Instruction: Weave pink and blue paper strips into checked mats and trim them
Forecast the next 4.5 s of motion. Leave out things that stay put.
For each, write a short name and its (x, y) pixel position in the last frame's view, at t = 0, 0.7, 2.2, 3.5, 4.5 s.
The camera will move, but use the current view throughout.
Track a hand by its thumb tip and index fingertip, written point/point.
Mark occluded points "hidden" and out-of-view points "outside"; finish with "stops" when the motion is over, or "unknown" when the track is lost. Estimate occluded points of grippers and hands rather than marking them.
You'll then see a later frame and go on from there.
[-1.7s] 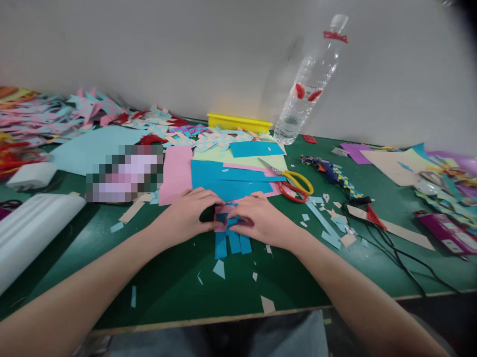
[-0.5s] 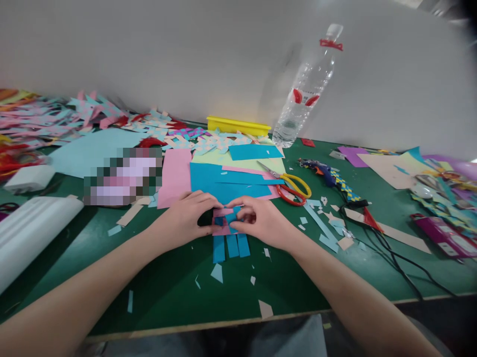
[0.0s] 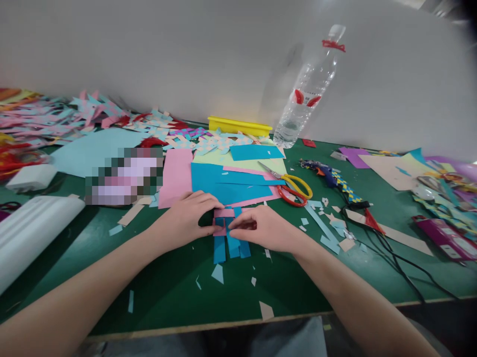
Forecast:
left hand: (221, 229)/(222, 212) (221, 229)/(224, 208) (202, 206)/(222, 210) (202, 203)/(223, 207) (204, 206)/(224, 195)
right hand: (232, 234)/(229, 236) (230, 224)/(234, 225) (229, 217)/(232, 217) (235, 212)/(232, 212) (235, 213)/(232, 215)

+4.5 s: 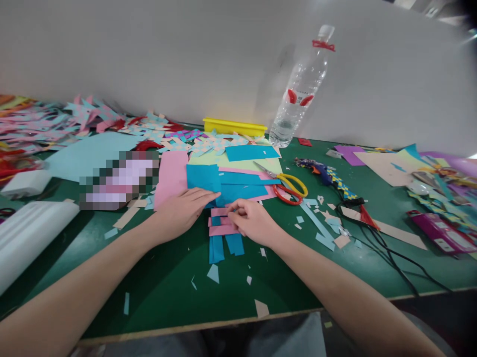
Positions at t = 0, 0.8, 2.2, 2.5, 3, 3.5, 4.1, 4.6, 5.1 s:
left hand: (199, 207)/(219, 196) (210, 216)/(219, 220) (219, 230)/(217, 212) (220, 233)/(217, 213) (218, 227)/(216, 215) (220, 232)/(218, 232) (220, 232)/(221, 233) (220, 233)/(223, 236) (225, 231)/(220, 222)
right hand: (229, 214)/(226, 215) (224, 208)/(229, 214) (223, 207)/(227, 214) (225, 205)/(227, 210) (224, 207)/(227, 211) (224, 206)/(225, 208) (225, 209)/(227, 212) (227, 213)/(235, 216) (228, 210)/(236, 214)

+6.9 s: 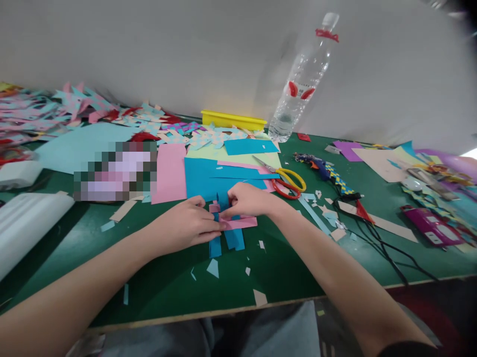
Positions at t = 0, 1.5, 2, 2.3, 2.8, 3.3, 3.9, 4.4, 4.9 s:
left hand: (221, 231)/(226, 230) (223, 225)/(222, 228) (224, 222)/(220, 222) (226, 223)/(219, 222) (227, 221)/(220, 225) (226, 219)/(220, 222) (223, 222)/(216, 229) (225, 237)/(219, 246) (224, 250)/(221, 258)
right hand: (220, 220)/(238, 210) (220, 219)/(240, 212) (221, 216)/(240, 211) (222, 215)/(240, 211) (219, 214)/(240, 210) (225, 208)/(230, 203) (234, 227)/(232, 213) stops

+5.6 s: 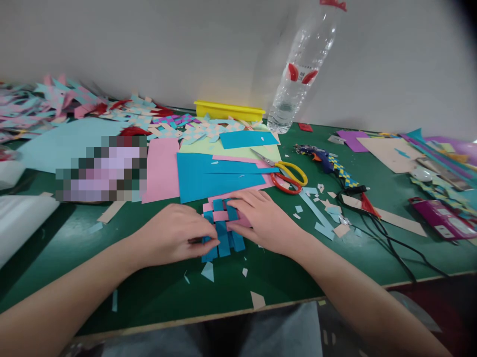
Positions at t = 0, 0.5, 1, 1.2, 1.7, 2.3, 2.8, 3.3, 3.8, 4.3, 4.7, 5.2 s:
pink and blue woven paper mat: (224, 225) (222, 227) (222, 229) (222, 229) (221, 228) (219, 228) (220, 234) (211, 232) (213, 235) (216, 238) (216, 237) (226, 232)
left hand: (217, 239)/(214, 241) (214, 231)/(220, 202) (215, 233)/(222, 207) (214, 233)/(222, 211) (212, 227)/(222, 205) (218, 220)/(224, 203) (220, 215)/(219, 210) (213, 204)/(213, 202) (217, 206)/(217, 206) (220, 207)/(220, 208) (220, 206)/(221, 206) (216, 203)/(219, 197)
right hand: (229, 227)/(226, 207) (226, 242)/(219, 219) (231, 234)/(237, 228) (231, 234)/(236, 227) (230, 236)/(232, 226) (234, 266)/(238, 232) (234, 264)/(235, 234) (230, 254)/(218, 217) (234, 204)/(228, 195) (229, 213)/(225, 209) (227, 214)/(223, 209) (234, 212)/(231, 206)

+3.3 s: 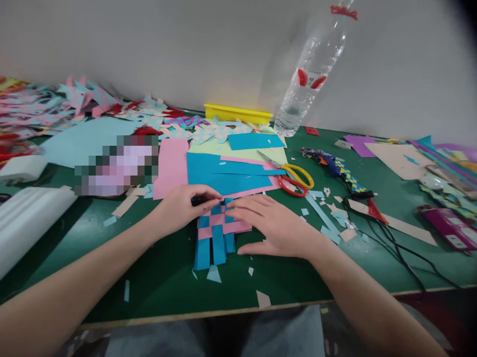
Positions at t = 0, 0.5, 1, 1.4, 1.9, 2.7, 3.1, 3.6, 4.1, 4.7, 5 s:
pink and blue woven paper mat: (220, 229) (222, 232) (224, 236) (225, 234) (234, 230) (233, 229) (233, 230) (233, 229) (230, 222) stops
left hand: (222, 202)/(222, 201) (226, 205)/(226, 205) (230, 206)/(229, 207) (229, 205)/(229, 205) (226, 201)/(227, 196) (218, 218)/(217, 202) (221, 218)/(222, 202) (223, 241)/(235, 212) (224, 234)/(232, 208) (228, 226)/(230, 204) (229, 218)/(226, 210)
right hand: (239, 251)/(227, 215) (243, 203)/(236, 195) (238, 211)/(233, 208) (235, 213)/(232, 207) (242, 211)/(239, 205) (248, 253)/(235, 203) (250, 255)/(235, 207) (255, 246)/(238, 200) (253, 230)/(244, 206) (250, 216)/(242, 207) (249, 202)/(242, 197)

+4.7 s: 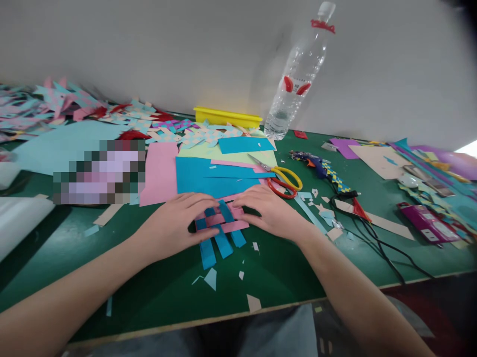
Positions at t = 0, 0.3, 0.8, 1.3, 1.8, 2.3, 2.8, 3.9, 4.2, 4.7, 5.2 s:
left hand: (217, 231)/(219, 208) (218, 223)/(216, 215) (221, 231)/(217, 223) (217, 232)/(216, 225) (220, 231)/(218, 223) (220, 232)/(217, 223) (220, 232)/(221, 219) (218, 230)/(212, 228) (218, 229)/(207, 229) (220, 223)/(223, 223) (219, 223)/(218, 205)
right hand: (239, 220)/(232, 211) (239, 205)/(231, 201) (226, 204)/(212, 204) (226, 207)/(218, 207) (224, 199)/(221, 202) (217, 196)/(220, 197) (217, 196)/(226, 204) (223, 190)/(216, 205) (219, 204)/(216, 196) (224, 196)/(226, 188) (222, 187)/(229, 181)

